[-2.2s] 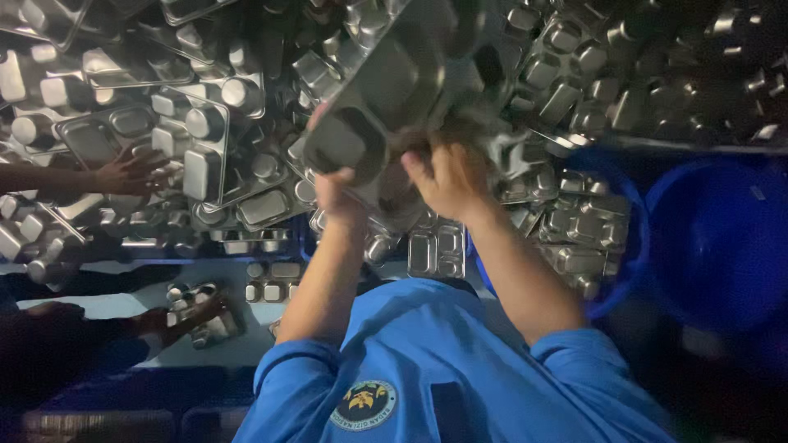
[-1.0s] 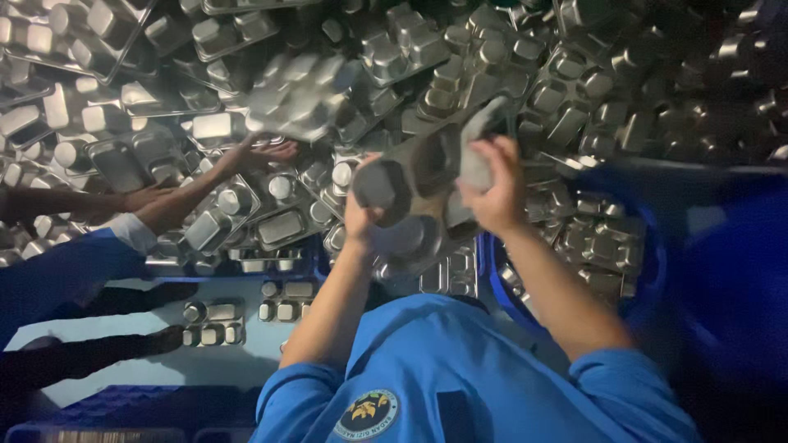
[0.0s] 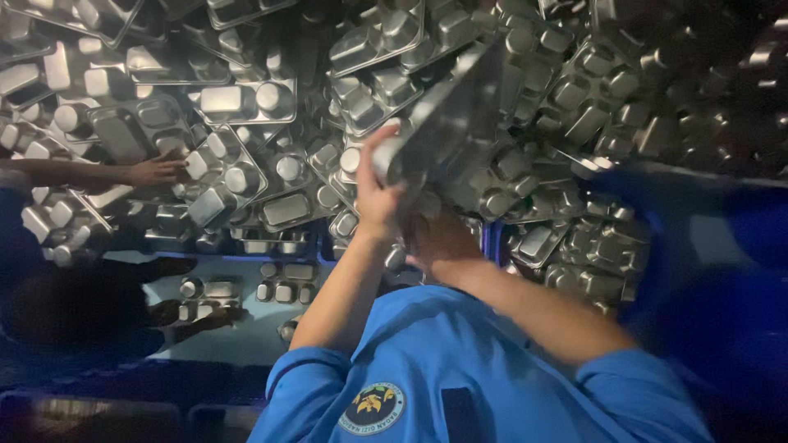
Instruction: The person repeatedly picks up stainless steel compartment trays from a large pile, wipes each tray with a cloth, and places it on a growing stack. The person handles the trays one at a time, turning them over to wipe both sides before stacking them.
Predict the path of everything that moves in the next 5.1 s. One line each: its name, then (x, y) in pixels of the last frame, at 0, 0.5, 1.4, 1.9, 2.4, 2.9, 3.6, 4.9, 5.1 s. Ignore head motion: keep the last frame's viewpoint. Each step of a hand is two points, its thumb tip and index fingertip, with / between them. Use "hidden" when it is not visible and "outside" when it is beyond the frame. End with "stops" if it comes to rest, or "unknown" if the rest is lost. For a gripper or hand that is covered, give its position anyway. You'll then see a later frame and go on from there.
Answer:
steel compartment tray: (443, 141) (436, 141) (456, 129) (423, 134) (434, 103) (456, 106) (460, 137) (488, 116) (491, 115)
light grey wiping cloth: (425, 212) (508, 154) (439, 233) (466, 206) (482, 221) (481, 226) (560, 146) (500, 236) (492, 239)
left hand: (409, 182)/(394, 126) (391, 203)/(380, 136) (389, 183)/(382, 119) (339, 169)/(349, 126) (344, 167)/(357, 132) (376, 198)/(396, 166) (368, 190)/(383, 151) (447, 177)/(424, 150) (444, 180)/(438, 166)
right hand: (411, 257)/(414, 217) (476, 188)/(508, 149) (483, 215)/(468, 189) (487, 200)/(475, 180) (516, 214)/(513, 180) (479, 201)/(481, 179) (473, 183)/(524, 139) (522, 199)/(517, 162) (510, 202)/(490, 176)

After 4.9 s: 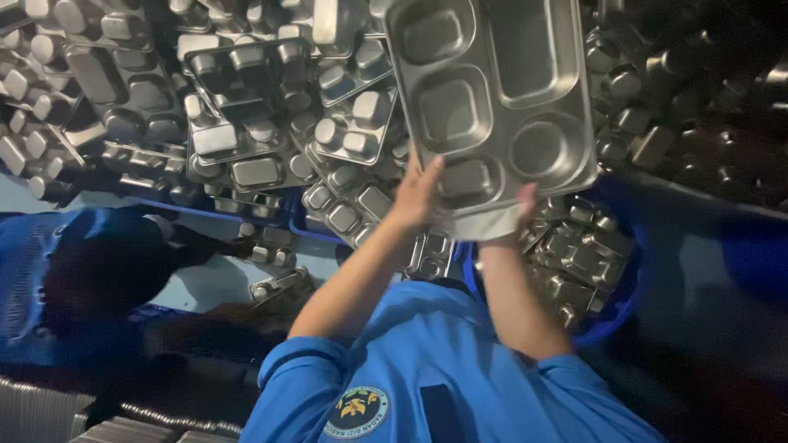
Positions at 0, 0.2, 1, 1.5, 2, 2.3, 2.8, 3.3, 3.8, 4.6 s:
steel compartment tray: (490, 92) (496, 93) (514, 123) (438, 110) (474, 111) (484, 113) (493, 143) (454, 198) (443, 214) (491, 171)
light grey wiping cloth: (486, 223) (478, 224) (460, 185) (596, 169) (489, 229) (480, 228) (497, 278) (560, 210) (458, 306) (480, 293)
left hand: (439, 154)/(420, 123) (437, 158)/(434, 142) (440, 186)/(438, 143) (393, 161)/(377, 130) (427, 164)/(404, 128) (434, 167)/(417, 137) (431, 177)/(423, 135) (374, 194)/(392, 159) (380, 201)/(397, 170) (401, 175)/(410, 130)
right hand: (514, 186)/(515, 147) (501, 188)/(486, 159) (458, 181)/(456, 169) (575, 200)/(593, 153) (521, 194)/(513, 159) (514, 191)/(502, 163) (537, 246)/(520, 222) (498, 207)/(511, 191) (488, 302)/(502, 281) (505, 257)/(523, 217)

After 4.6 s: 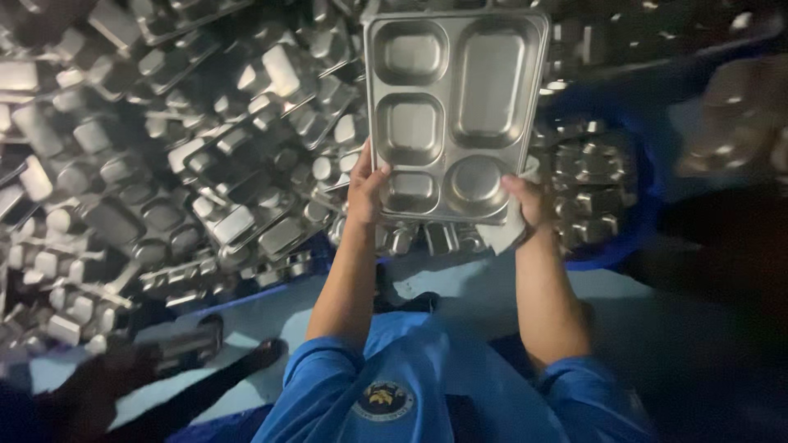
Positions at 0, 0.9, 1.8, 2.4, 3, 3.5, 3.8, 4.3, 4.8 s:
steel compartment tray: (453, 117) (440, 12) (406, 314) (459, 416) hidden hidden hidden hidden hidden
light grey wiping cloth: (507, 228) (456, 123) (324, 326) (487, 213) (487, 146) (468, 159) (445, 144) (468, 111) (467, 85)
left hand: (389, 169)/(378, 130) (384, 28)/outside (418, 259)/(458, 271) (480, 201)/(481, 205) (467, 150)/(476, 145) (465, 168)/(466, 158) (482, 155)/(481, 140) (442, 104)/(426, 84) (422, 70)/(398, 57)
right hand: (510, 185)/(508, 145) (471, 95)/(495, 94) (342, 323)/(334, 351) (502, 229)/(515, 222) (504, 154)/(501, 145) (485, 160)/(481, 155) (489, 139)/(473, 150) (487, 106)/(476, 103) (477, 58)/(467, 64)

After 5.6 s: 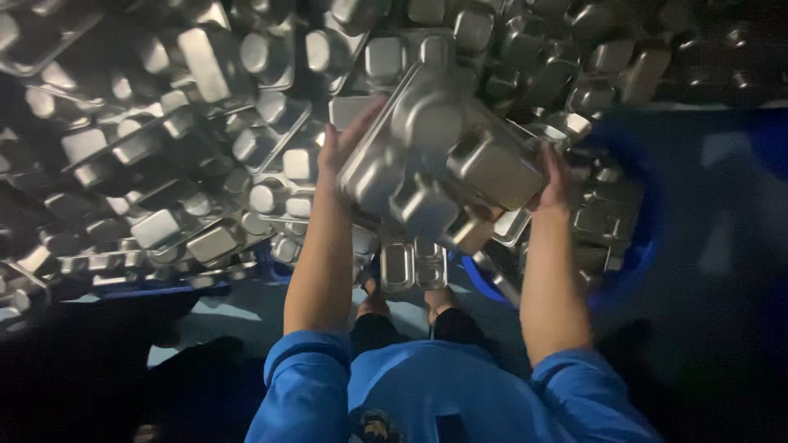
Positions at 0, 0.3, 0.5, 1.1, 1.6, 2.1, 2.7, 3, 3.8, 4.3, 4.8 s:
steel compartment tray: (441, 160) (438, 191) (435, 201) (365, 214) (261, 189) (243, 199) (186, 319) (118, 221) (315, 103) (304, 173) (282, 141)
light grey wiping cloth: (514, 149) (536, 156) (521, 137) (349, 162) (356, 178) (436, 58) (310, 19) (348, 71) (420, 169) (411, 17) (469, 5)
left hand: (323, 126)/(375, 113) (353, 166)/(383, 157) (344, 183)/(378, 182) (345, 200)/(377, 171) (265, 231)/(266, 142) (241, 253)/(248, 165) (265, 380)/(242, 251) (286, 265)/(200, 162) (259, 198)/(254, 150) (273, 227)/(269, 154) (267, 218)/(263, 152)
right hand: (547, 148)/(531, 144) (536, 152)/(525, 152) (527, 134)/(521, 136) (381, 250)/(351, 187) (357, 226)/(336, 207) (478, 72)/(439, 62) outside (350, 182)/(345, 171) (403, 138)/(408, 138) (387, 133)/(400, 77) (402, 90)/(441, 27)

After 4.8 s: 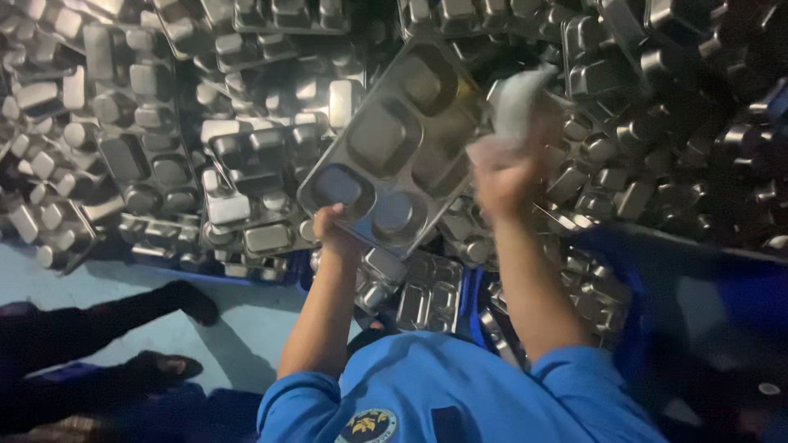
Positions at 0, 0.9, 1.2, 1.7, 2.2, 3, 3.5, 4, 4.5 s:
steel compartment tray: (394, 148) (310, 206) (173, 243) (20, 351) outside outside hidden hidden hidden
steel compartment tray: (431, 293) (431, 293) (431, 293) (431, 293) (431, 293) (431, 293) (431, 293) (431, 293) (442, 182)
light grey wiping cloth: (520, 105) (399, 150) (368, 161) (233, 255) outside (196, 346) (373, 214) (429, 177) (470, 221)
left hand: (336, 217)/(341, 172) (318, 260)/(289, 215) (171, 306)/(179, 275) (170, 381)/(151, 348) outside (186, 374)/(165, 351) (392, 220)/(375, 191) (411, 185)/(398, 171) (429, 231)/(423, 235)
right hand: (461, 148)/(498, 114) (352, 265)/(340, 255) (373, 177)/(373, 161) (226, 293)/(205, 275) outside (210, 299)/(180, 305) (392, 191)/(376, 199) (442, 173)/(428, 175) (474, 211)/(469, 210)

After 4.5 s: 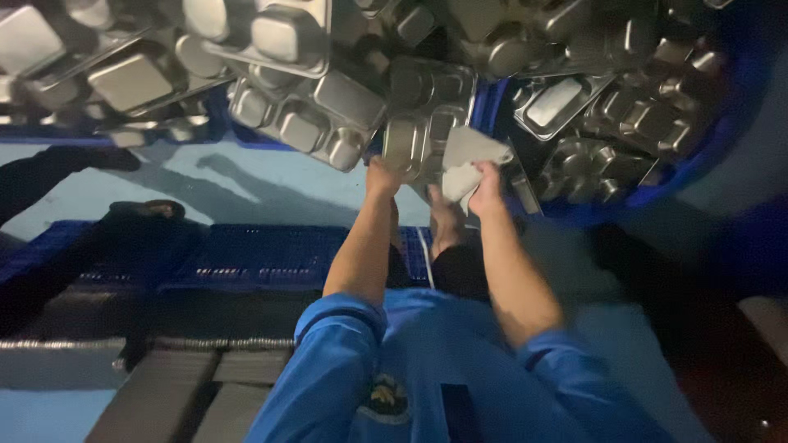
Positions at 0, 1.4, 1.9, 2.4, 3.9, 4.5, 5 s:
steel compartment tray: (428, 119) (392, 203) (398, 313) (412, 313) outside outside (400, 357)
light grey wiping cloth: (470, 162) (384, 272) (535, 259) outside (495, 228) (452, 281) (615, 251)
left hand: (405, 160)/(396, 160) (363, 200)/(358, 155) (334, 279)/(313, 198) (328, 263)/(355, 189) (435, 321)/(415, 200) (419, 328)/(419, 216) (342, 296)/(344, 203)
right hand: (479, 146)/(471, 140) (392, 273)/(381, 239) (391, 304)/(446, 249) outside (442, 256)/(473, 203) (392, 315)/(417, 252) (477, 277)/(585, 265)

